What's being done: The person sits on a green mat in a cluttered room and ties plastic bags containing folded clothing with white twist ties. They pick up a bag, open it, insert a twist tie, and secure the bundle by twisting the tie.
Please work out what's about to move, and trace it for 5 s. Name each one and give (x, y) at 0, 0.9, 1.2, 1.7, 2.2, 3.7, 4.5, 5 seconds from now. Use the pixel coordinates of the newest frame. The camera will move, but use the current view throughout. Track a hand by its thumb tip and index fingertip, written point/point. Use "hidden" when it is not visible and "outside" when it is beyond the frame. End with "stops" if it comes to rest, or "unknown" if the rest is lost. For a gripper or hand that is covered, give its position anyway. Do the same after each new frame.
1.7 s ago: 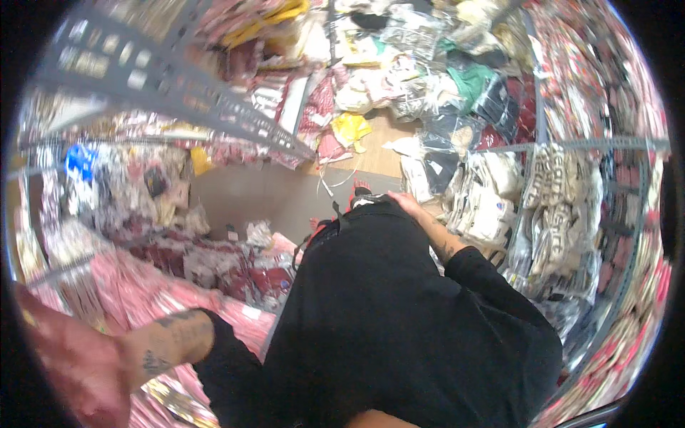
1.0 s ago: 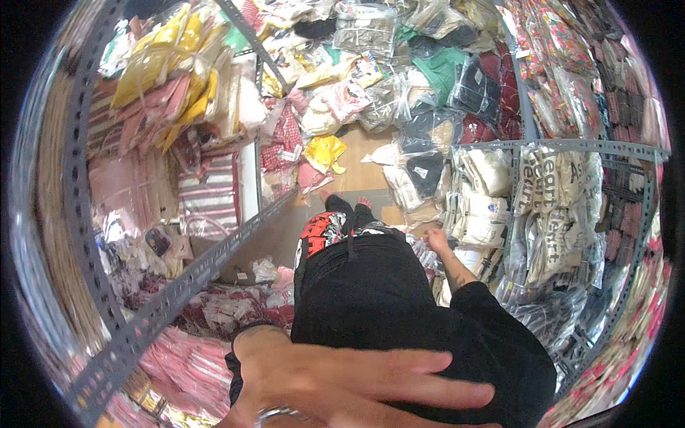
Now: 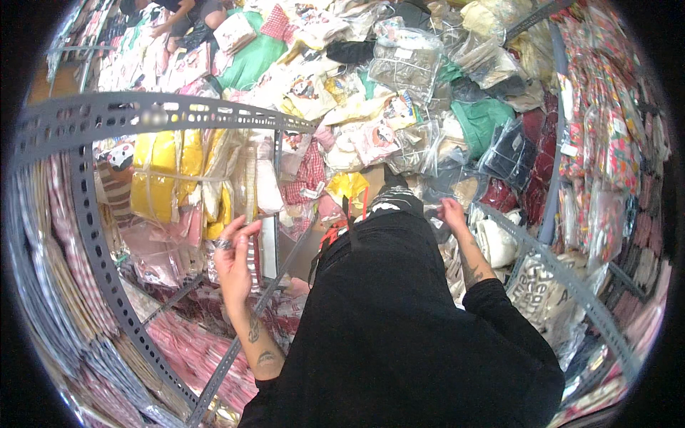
left hand: (245, 235)/(244, 219) (326, 260)/(324, 262) (316, 274)/(317, 278) (296, 284)/(297, 288) (286, 280)/(285, 283) (406, 283)/(410, 281) (349, 280)/(354, 280) (283, 301)/(284, 306)
right hand: (444, 201)/(439, 203) (454, 176)/(454, 183) (421, 194)/(422, 198) (416, 220)/(417, 215) (436, 293)/(437, 297) (424, 115)/(427, 111) (397, 122)/(407, 127) (387, 76)/(403, 87)

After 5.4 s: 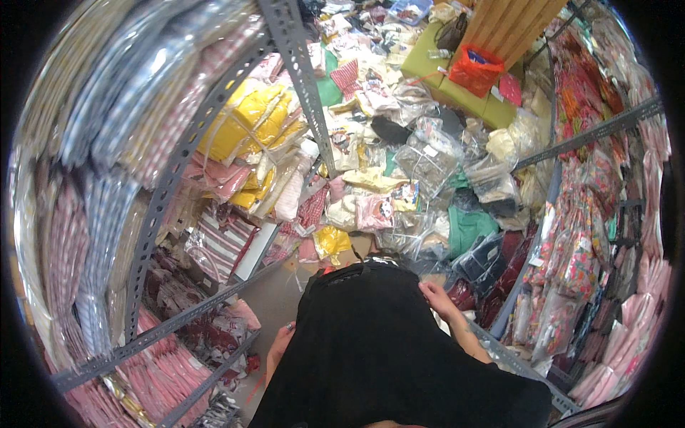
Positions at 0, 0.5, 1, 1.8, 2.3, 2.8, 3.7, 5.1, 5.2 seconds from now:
left hand: (300, 329)/(303, 328) (287, 321)/(290, 321) (304, 279)/(306, 280) (364, 237)/(365, 238) (294, 206)/(284, 193) (290, 91)/(267, 87) (296, 132)/(274, 142) (365, 163)/(370, 174) (335, 143)/(340, 151)
right hand: (421, 283)/(418, 293) (415, 310)/(420, 320) (396, 295)/(397, 301) (443, 279)/(444, 289) (425, 253)/(427, 259) (426, 230)/(430, 240) (421, 126)/(432, 135) (441, 36)/(442, 37) (453, 42)/(454, 41)

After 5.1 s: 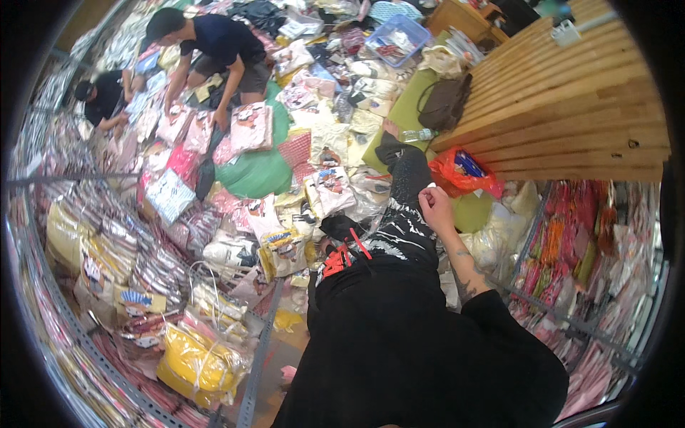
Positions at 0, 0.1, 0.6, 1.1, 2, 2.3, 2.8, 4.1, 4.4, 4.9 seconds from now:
left hand: (305, 322)/(310, 326) (278, 299)/(283, 303) (267, 282)/(267, 283) (276, 289)/(277, 292) (283, 297)/(284, 298) (277, 277)/(277, 277) (284, 267)/(284, 268) (318, 262)/(316, 266) (318, 262)/(318, 257) (301, 272)/(307, 273)
right hand: (423, 196)/(424, 195) (436, 206)/(439, 203) (421, 285)/(419, 286) (425, 269)/(424, 271) (423, 254)/(421, 256) (432, 260)/(430, 262) (436, 241)/(434, 242) (430, 219)/(434, 209) (428, 228)/(432, 211) (499, 189)/(497, 188)

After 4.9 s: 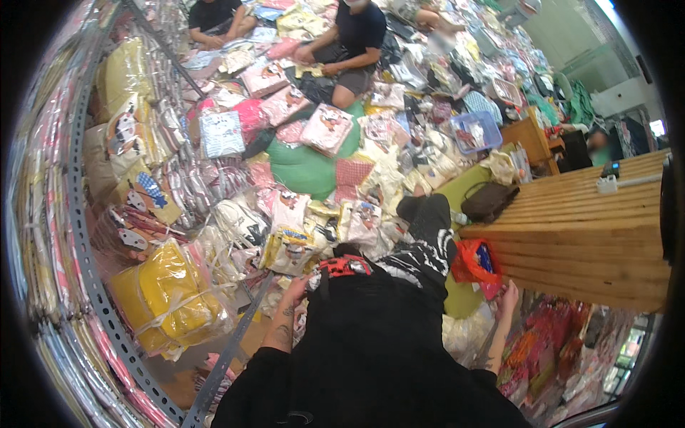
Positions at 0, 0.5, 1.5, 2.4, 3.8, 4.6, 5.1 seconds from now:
left hand: (313, 274)/(316, 278) (316, 263)/(319, 266) (396, 152)/(396, 160) (337, 133)/(334, 140) (348, 145)/(343, 150) (361, 117)/(354, 128) (412, 105)/(398, 109)
right hand: (509, 282)/(506, 281) (522, 259)/(519, 262) (504, 253)/(494, 263) (463, 174)/(466, 178) (468, 209)/(462, 214) (457, 181)/(454, 188) (471, 172)/(468, 180)

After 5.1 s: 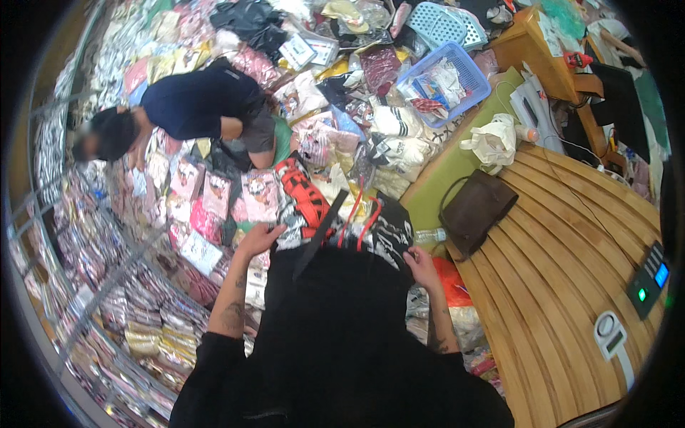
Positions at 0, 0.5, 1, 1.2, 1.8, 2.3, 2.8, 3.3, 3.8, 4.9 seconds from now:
navy and cream item in plastic bag: (338, 90) (338, 90) (338, 90) (338, 90) (343, 86) (359, 109) (361, 145) (375, 126) (352, 127) (352, 127)
left hand: (285, 224)/(276, 238) (345, 170)/(340, 169) (349, 156)/(346, 155) (348, 154)/(346, 154) (349, 149)/(346, 151) (349, 147)/(346, 146) (345, 150)/(343, 149) (348, 148)/(347, 147) (366, 242)/(365, 240) (341, 207)/(338, 205)
right hand: (405, 251)/(407, 253) (388, 103)/(388, 107) (379, 98)/(386, 96) (380, 100)/(389, 96) (330, 103)/(331, 83) (368, 131)/(366, 129) (356, 165)/(353, 161) (393, 123)/(401, 116) (418, 217)/(422, 210) (418, 241)/(422, 248)

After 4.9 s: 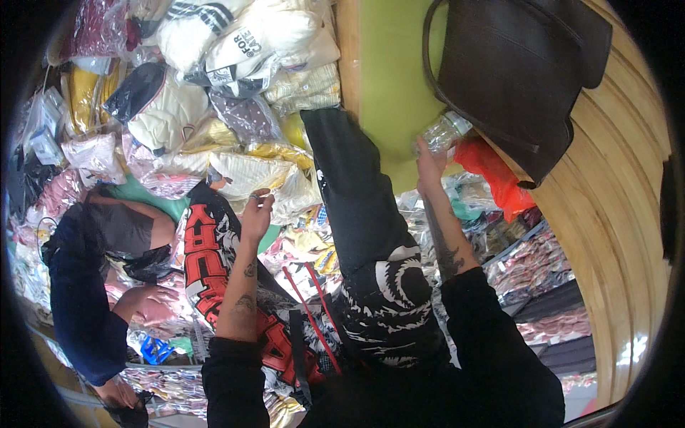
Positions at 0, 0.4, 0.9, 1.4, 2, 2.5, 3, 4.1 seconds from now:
clear water bottle with green cap: (443, 133) (408, 136) (411, 40) (425, 11) outside outside outside (524, 82)
pink striped Minnie Mouse item in plastic bag: (150, 168) (150, 168) (150, 168) (150, 168) (150, 168) (150, 168) (150, 168) (167, 175)
left hand: (269, 195)/(267, 190) (254, 192)/(252, 187) (264, 193)/(261, 189) (250, 121)/(245, 119) outside outside outside (203, 248)/(191, 245)
right hand: (419, 141)/(430, 138) (377, 161)/(393, 151) (391, 80)/(429, 72) (408, 100)/(412, 81) (404, 93)/(401, 84) (393, 93)/(388, 83) (397, 87)/(393, 72) (446, 36)/(435, 23)

